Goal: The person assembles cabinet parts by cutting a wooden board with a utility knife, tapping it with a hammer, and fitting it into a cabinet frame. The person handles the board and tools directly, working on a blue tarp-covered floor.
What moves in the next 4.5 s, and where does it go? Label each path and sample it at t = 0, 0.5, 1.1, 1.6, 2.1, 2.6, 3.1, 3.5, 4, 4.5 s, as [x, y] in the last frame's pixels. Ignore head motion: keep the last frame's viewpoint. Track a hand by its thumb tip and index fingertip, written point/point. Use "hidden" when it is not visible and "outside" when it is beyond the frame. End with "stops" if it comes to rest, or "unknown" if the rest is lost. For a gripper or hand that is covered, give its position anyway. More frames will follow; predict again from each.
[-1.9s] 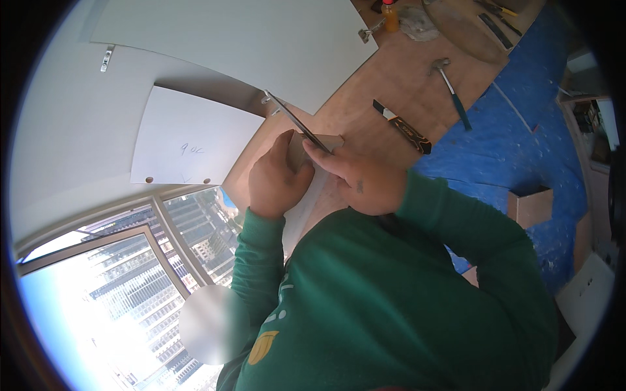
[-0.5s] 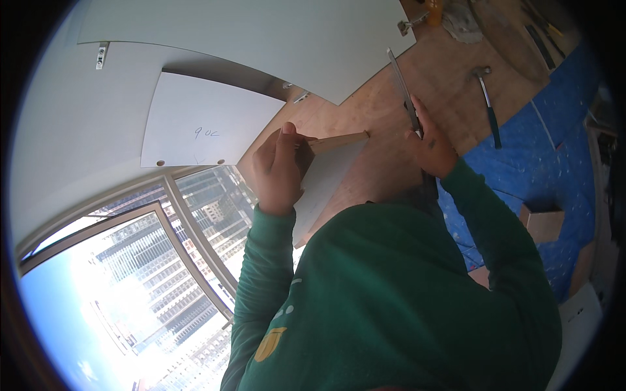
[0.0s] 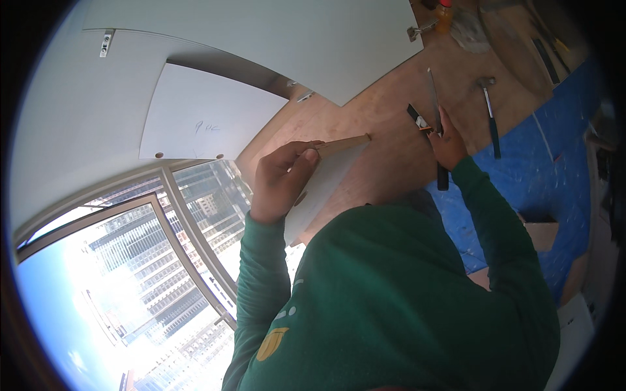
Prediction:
wood-grain cabinet door with white back: [328, 176] [322, 176] [333, 164] [269, 231] [275, 223] [265, 232] [264, 234] [275, 229] [284, 222] [281, 232]
metal file with black handle: [438, 125] [437, 118] [451, 97] [467, 67] [469, 68] [472, 70] [463, 33] [466, 38] hidden hidden
left hand: [310, 152]/[315, 153] [283, 133]/[305, 139] [318, 139]/[319, 155] [343, 146]/[323, 149] [346, 138]/[328, 143] [338, 149]/[321, 144] [341, 151]/[322, 158] [346, 144]/[327, 153] [338, 124]/[330, 137] [308, 175]/[292, 162]
right hand: [434, 133]/[440, 105] [433, 126]/[439, 103] [448, 107]/[454, 85] [453, 75]/[465, 65] [470, 76]/[473, 71] [467, 72]/[467, 75] [460, 32]/[460, 39] [462, 34]/[465, 43] [363, 79]/[356, 66] [263, 156]/[262, 136]

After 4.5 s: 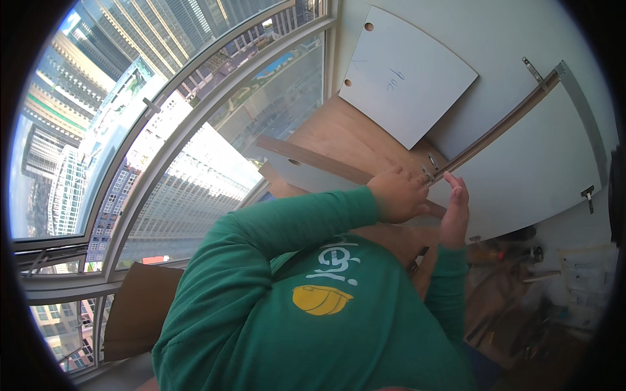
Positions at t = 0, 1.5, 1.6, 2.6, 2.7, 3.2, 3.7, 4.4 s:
wood-grain cabinet door with white back: [337, 181] [344, 194] [344, 195] [331, 212] [332, 214] [330, 219] [349, 195] [364, 182]
left hand: [424, 210]/[418, 189] [268, 166]/[269, 162] [268, 165]/[268, 162] [251, 186]/[259, 188] [251, 188]/[262, 191] [255, 197]/[259, 190] [221, 143]/[232, 142] [355, 138]/[344, 134]
right hand: [456, 187]/[448, 173] [416, 192]/[421, 191] [415, 192]/[421, 191] [388, 245]/[409, 221] [386, 252]/[408, 231] [383, 256]/[405, 237] [397, 213]/[417, 200] [402, 187]/[419, 188]

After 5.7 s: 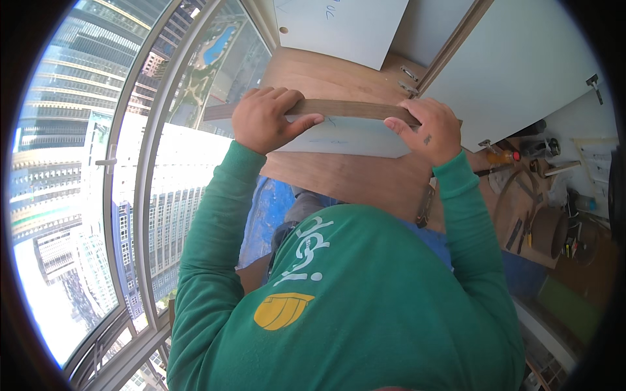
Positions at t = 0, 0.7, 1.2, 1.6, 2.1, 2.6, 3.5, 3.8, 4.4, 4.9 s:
wood-grain cabinet door with white back: [337, 127] [337, 128] [331, 136] [335, 143] [329, 180] [331, 185] [318, 101] [328, 100] [328, 85] [335, 123]
left hand: [320, 120]/[296, 102] [303, 119]/[297, 91] [197, 141]/[187, 124] [271, 135]/[268, 114] [202, 158]/[222, 162] [246, 158]/[254, 163] [178, 84]/[186, 80] [190, 97]/[196, 86] [267, 170]/[285, 160] [262, 189]/[266, 197]
right hand: [385, 121]/[406, 111] [386, 127]/[407, 114] [385, 134]/[405, 122] [386, 146]/[405, 133] [382, 217]/[396, 200] [415, 161]/[412, 171] [459, 72]/[450, 67] [465, 83]/[455, 77] [428, 41]/[472, 67] [383, 87]/[473, 76]

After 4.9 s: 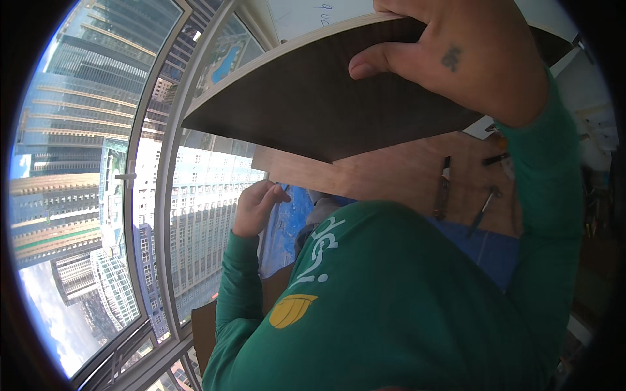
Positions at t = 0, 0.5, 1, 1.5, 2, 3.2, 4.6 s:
wood-grain cabinet door with white back: [328, 103] [406, 113] [449, 125] [417, 102] [363, 129] [446, 156] [421, 152]
claw hammer with teal handle: [482, 210] [482, 210] [482, 210] [482, 210] [482, 210] [482, 210] [507, 197]
left hand: [278, 188]/[283, 197] [364, 64]/[364, 34] [374, 98]/[374, 67] [306, 96]/[291, 72] [287, 155]/[282, 140] [330, 102]/[327, 79] [348, 152]/[355, 125]
right hand: [364, 68]/[439, 43] [406, 73]/[416, 35] [528, 176]/[527, 147] [458, 145]/[468, 131] [436, 121]/[451, 102] [391, 145]/[398, 131] [502, 202]/[490, 194]

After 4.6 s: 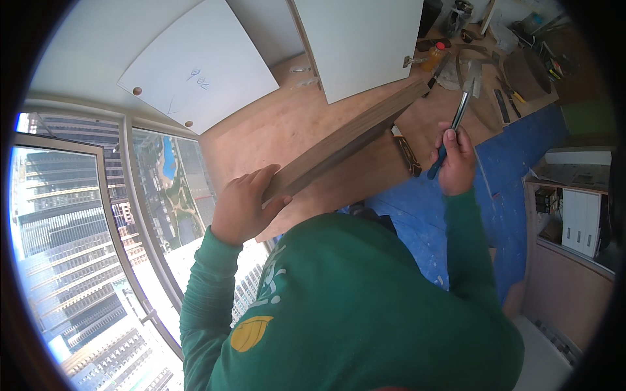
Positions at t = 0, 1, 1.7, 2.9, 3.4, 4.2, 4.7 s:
wood-grain cabinet door with white back: [347, 147] [330, 167] [338, 161] [334, 163] [322, 168] [335, 160] [331, 160]
claw hammer with teal handle: [455, 122] [318, 137] [433, 87] [325, 135] [306, 139] [397, 106] [367, 117]
left hand: [286, 197]/[276, 169] [269, 199]/[266, 189] [273, 199]/[265, 189] [269, 195]/[267, 181] stops
right hand: [455, 128]/[440, 127] [362, 145]/[372, 172] [449, 94]/[441, 119] [364, 141]/[371, 170] [352, 144]/[357, 163] [420, 111]/[424, 138] [398, 122]/[401, 156]

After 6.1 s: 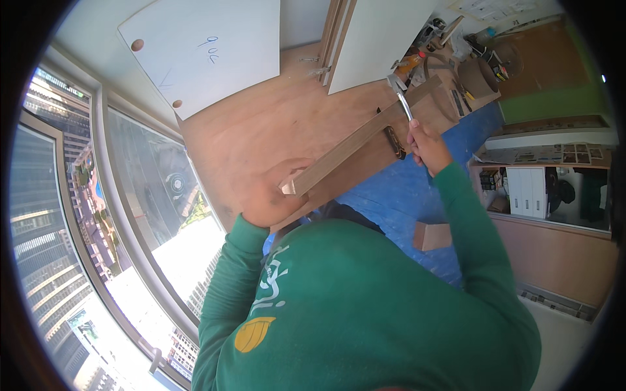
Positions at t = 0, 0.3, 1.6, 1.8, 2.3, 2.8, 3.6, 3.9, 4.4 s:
wood-grain cabinet door with white back: [357, 152] [355, 145] [351, 145] [352, 143] [345, 143] [347, 142] [345, 143] [337, 145] [338, 144]
claw hammer with teal handle: [409, 117] [396, 118] [321, 203] [322, 199] [370, 148] [328, 194] [351, 187] [381, 152] [349, 196]
left hand: [302, 195]/[307, 160] [315, 184]/[320, 156] [326, 190]/[329, 158] [326, 191]/[329, 159] [324, 189]/[330, 156] [328, 191]/[332, 159] [334, 203]/[340, 168] [332, 203]/[336, 163] [334, 201]/[335, 164]
right hand: [411, 116]/[408, 140] [399, 122]/[398, 147] [324, 206]/[332, 218] [325, 205]/[334, 218] [370, 155]/[375, 179] [331, 203]/[345, 214] [348, 192]/[355, 210] [381, 160]/[388, 188] [345, 198]/[357, 216]

